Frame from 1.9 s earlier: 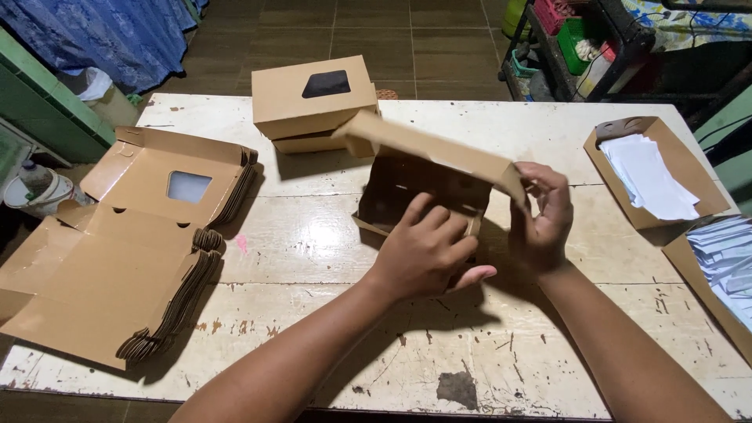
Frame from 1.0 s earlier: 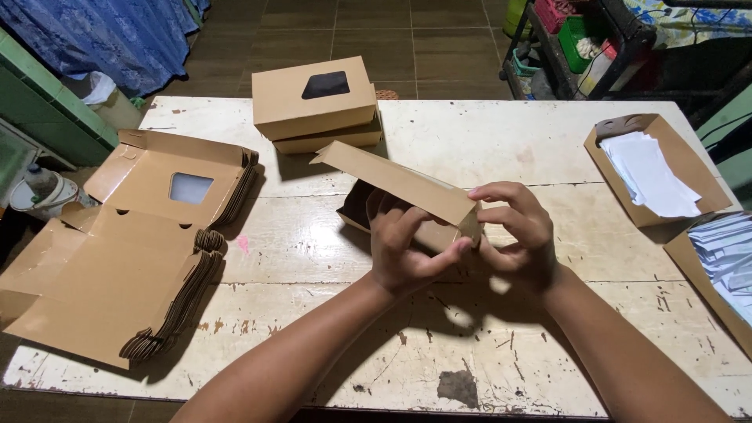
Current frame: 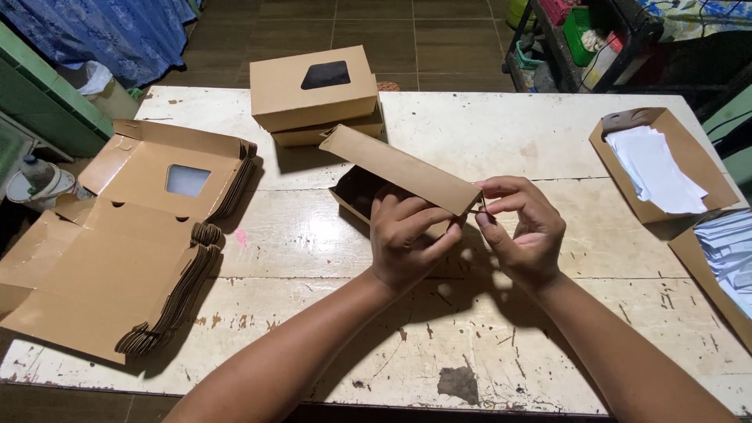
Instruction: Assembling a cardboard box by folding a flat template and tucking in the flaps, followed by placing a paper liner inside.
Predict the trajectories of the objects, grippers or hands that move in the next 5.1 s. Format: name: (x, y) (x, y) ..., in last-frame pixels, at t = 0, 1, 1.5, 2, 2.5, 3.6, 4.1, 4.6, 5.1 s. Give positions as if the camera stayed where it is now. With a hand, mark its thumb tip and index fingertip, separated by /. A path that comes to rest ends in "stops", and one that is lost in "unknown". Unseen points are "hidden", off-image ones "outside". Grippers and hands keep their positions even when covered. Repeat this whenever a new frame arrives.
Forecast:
brown cardboard box with window: (399, 186) (398, 186) (406, 189) (433, 178) (490, 200) (513, 209) (510, 206) (513, 207) (514, 212)
left hand: (455, 221)/(451, 222) (454, 221)/(456, 219) (465, 234)/(467, 223) (451, 235)/(468, 212) (394, 174)/(381, 150) (447, 212)/(442, 207) (445, 219)/(447, 208) (451, 218)/(448, 210) (451, 215)/(447, 211)
right hand: (475, 212)/(485, 213) (472, 211)/(483, 208) (475, 217)/(483, 207) (499, 195)/(519, 191) (599, 152)/(602, 123) (475, 225)/(480, 215) (475, 209)/(476, 204) (473, 212)/(470, 213) (469, 211)/(467, 210)

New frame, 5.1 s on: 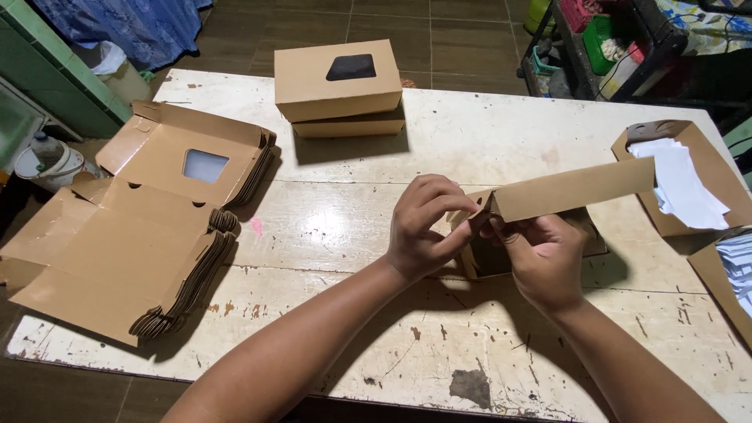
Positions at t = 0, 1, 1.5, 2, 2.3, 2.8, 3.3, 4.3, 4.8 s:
brown cardboard box with window: (543, 215) (551, 212) (551, 214) (554, 205) (550, 194) (494, 173) (493, 190) (471, 206) (447, 205)
left hand: (477, 215)/(473, 210) (492, 220)/(491, 213) (494, 224)/(479, 214) (477, 240)/(498, 174) (485, 225)/(488, 179) (424, 154)/(429, 137) (445, 182)/(446, 149) (424, 176)/(426, 170) (411, 187)/(404, 189)
right hand: (496, 212)/(493, 211) (501, 217)/(502, 208) (497, 223)/(505, 218) (519, 211)/(523, 221) (527, 207)/(529, 195) (550, 170)/(535, 167) (515, 191)/(518, 181) (608, 199)/(594, 145) (697, 177)/(712, 187)

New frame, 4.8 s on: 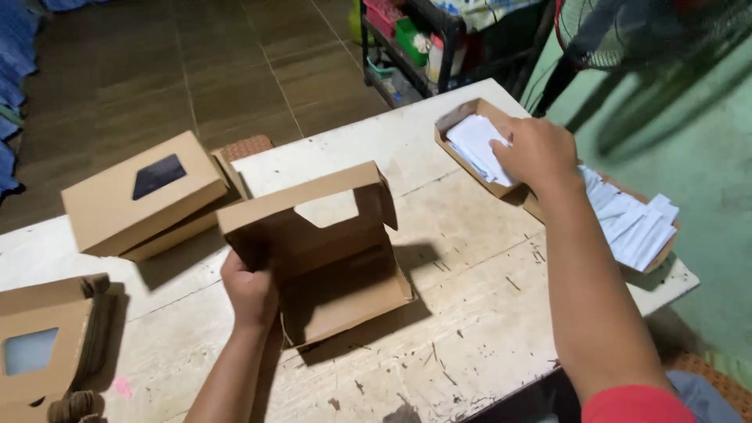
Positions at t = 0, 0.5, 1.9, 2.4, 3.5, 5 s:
brown cardboard box with window: (317, 256) (311, 259) (322, 258) (331, 253) (332, 238) (312, 243)
white paper liner sheet: hidden (482, 142) (485, 140) (381, 216) (333, 285) (342, 272)
left hand: (275, 257)/(269, 262) (269, 253)/(253, 276) (274, 259)/(273, 262) (274, 269)/(278, 250) (273, 246)/(275, 257) (263, 244)/(249, 278)
right hand: (494, 144)/(509, 145) (491, 165)/(513, 154) (509, 138)/(506, 140) (396, 246)/(397, 249) (339, 357)/(339, 305) (612, 203)/(579, 191)

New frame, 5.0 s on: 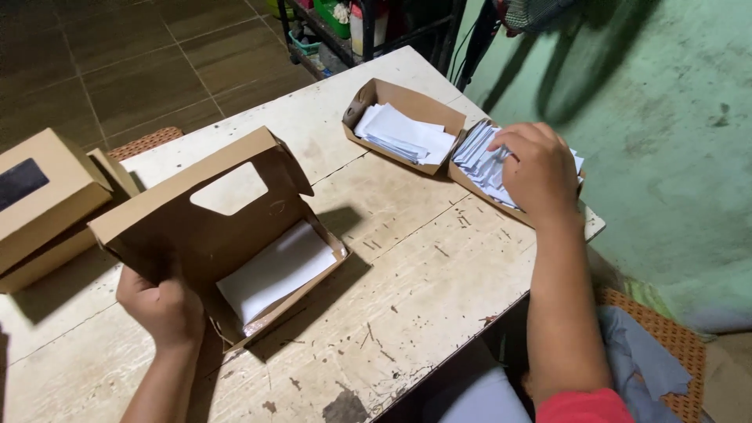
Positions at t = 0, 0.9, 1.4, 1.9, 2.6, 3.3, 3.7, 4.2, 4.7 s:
brown cardboard box with window: (229, 241) (237, 241) (239, 241) (245, 237) (238, 224) stops
narrow white paper packet: hidden (492, 162) (506, 150) (268, 216) (251, 274) hidden hidden hidden hidden
left hand: (168, 251)/(156, 292) (172, 259)/(162, 293) (174, 254)/(167, 289) (180, 274)/(180, 249) (174, 254)/(170, 245) (159, 235)/(150, 221) (220, 267)/(170, 215) (225, 277)/(177, 244) (229, 280)/(185, 242)
right hand: (525, 160)/(495, 152) (507, 174)/(493, 164) (523, 160)/(511, 155) (290, 214)/(288, 212) (280, 203)/(296, 202) (301, 261)/(259, 182) (306, 241)/(264, 175) (300, 248)/(262, 184) (305, 246)/(265, 188)

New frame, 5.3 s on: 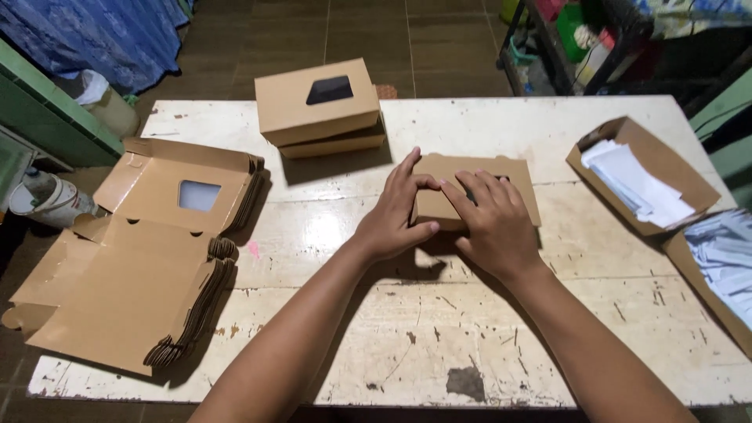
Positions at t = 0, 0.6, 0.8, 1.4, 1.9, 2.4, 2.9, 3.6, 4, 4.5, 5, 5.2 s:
brown cardboard box with window: (476, 192) (482, 189) (483, 186) (486, 192) (488, 192) (469, 194) (461, 200) (468, 204) (464, 205) (479, 216) (468, 223) (461, 219)
left hand: (441, 231)/(436, 189) (423, 218)/(427, 162) (426, 219)/(429, 160) (421, 226)/(436, 166) (411, 222)/(435, 168) (433, 199)/(409, 149) (407, 207)/(396, 137) (426, 194)/(431, 165) (420, 198)/(424, 166) (436, 205)/(442, 177) (405, 195)/(418, 182) (411, 192)/(421, 189)
right hand: (467, 235)/(442, 184) (454, 227)/(461, 174) (447, 234)/(458, 176) (448, 243)/(450, 186) (446, 232)/(448, 189) (451, 220)/(460, 176) (501, 172)/(520, 135) (509, 185)/(515, 184) (511, 182)/(515, 179) (451, 273)/(444, 197) (473, 267)/(455, 199) (472, 270)/(453, 192)

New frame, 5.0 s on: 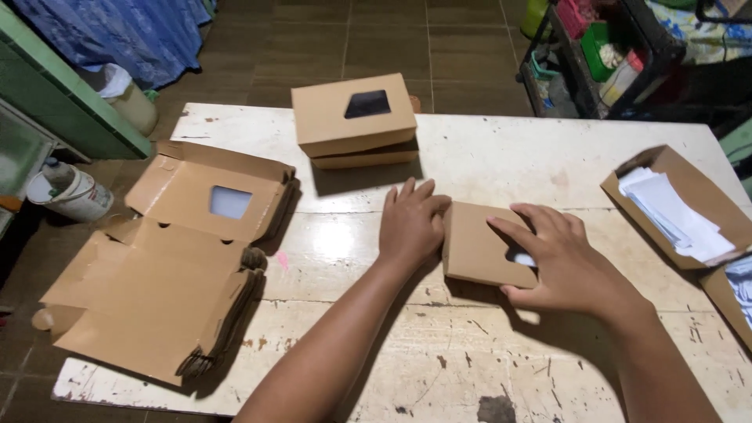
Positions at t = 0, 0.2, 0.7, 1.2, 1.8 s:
brown cardboard box with window: (503, 247) (498, 244) (357, 80) (343, 98) (347, 96)
left hand: (436, 214)/(450, 200) (445, 212)/(452, 208) (439, 214)/(442, 209) (437, 210)/(433, 211) (436, 229)/(437, 211)
right hand: (507, 293)/(491, 222) (508, 297)/(491, 215) (380, 136)/(336, 48) (355, 147)/(318, 83) (430, 199)/(427, 171)

